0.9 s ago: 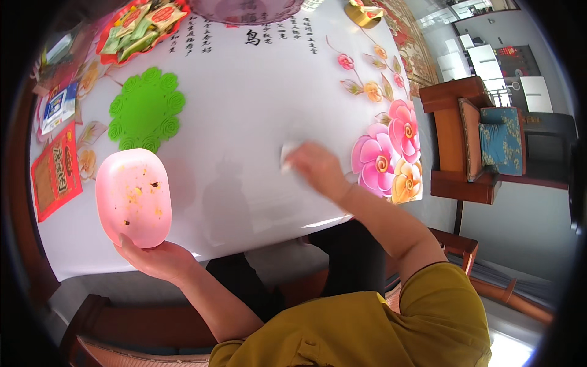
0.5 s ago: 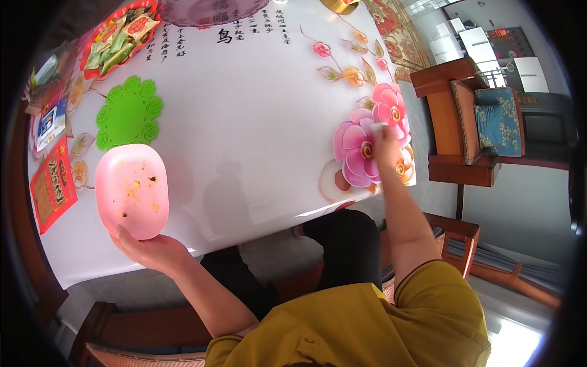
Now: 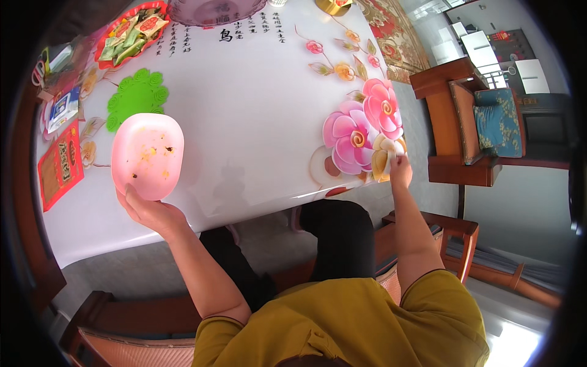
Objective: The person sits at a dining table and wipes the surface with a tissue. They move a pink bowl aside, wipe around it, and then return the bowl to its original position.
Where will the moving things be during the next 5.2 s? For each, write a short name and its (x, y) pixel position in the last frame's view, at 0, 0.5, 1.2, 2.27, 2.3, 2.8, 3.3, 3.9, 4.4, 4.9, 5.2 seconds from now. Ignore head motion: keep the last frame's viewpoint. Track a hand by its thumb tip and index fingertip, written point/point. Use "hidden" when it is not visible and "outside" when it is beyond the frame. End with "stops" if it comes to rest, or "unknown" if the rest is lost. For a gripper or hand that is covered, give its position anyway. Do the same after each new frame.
pink plastic bowl: (148, 157) (258, 230) (272, 229) (277, 229) (277, 232) (265, 252) (266, 249) (264, 250) (267, 254) (295, 260) (290, 243)
white tissue: (395, 152) (334, 148) (248, 125) (294, 209) (305, 207) (346, 243) (337, 253) (332, 252) (332, 248) (338, 238) (333, 230)
left hand: (127, 183)/(121, 169) (229, 237)/(222, 220) (255, 233)/(251, 222) (260, 236)/(258, 229) (259, 238)/(257, 230) (246, 265)/(245, 253) (245, 259)/(245, 246) (242, 260)/(244, 246) (243, 254)/(248, 244) (270, 254)/(267, 246) (262, 242)/(259, 234)
right hand: (388, 152)/(390, 153) (335, 146)/(336, 143) (262, 129)/(258, 128) (294, 205)/(293, 197) (307, 203)/(306, 196) (349, 239)/(350, 236) (340, 252)/(344, 250) (336, 254)/(339, 250) (334, 254)/(336, 251) (345, 247)/(342, 243) (336, 236)/(335, 233)

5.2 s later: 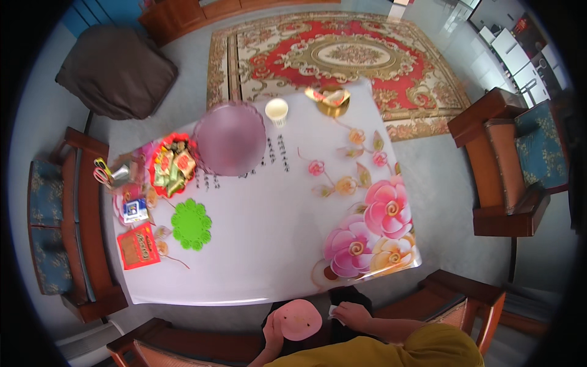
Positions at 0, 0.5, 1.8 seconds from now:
pink plastic bowl: (298, 319) (248, 293) (506, 177)
white tissue: (335, 313) (386, 302) (501, 263)
left hand: (277, 317)/(278, 311) (213, 293)/(222, 280) (509, 166)/(496, 161)
right hand: (336, 317)/(336, 315) (387, 300)/(389, 295) (504, 258)/(503, 258)

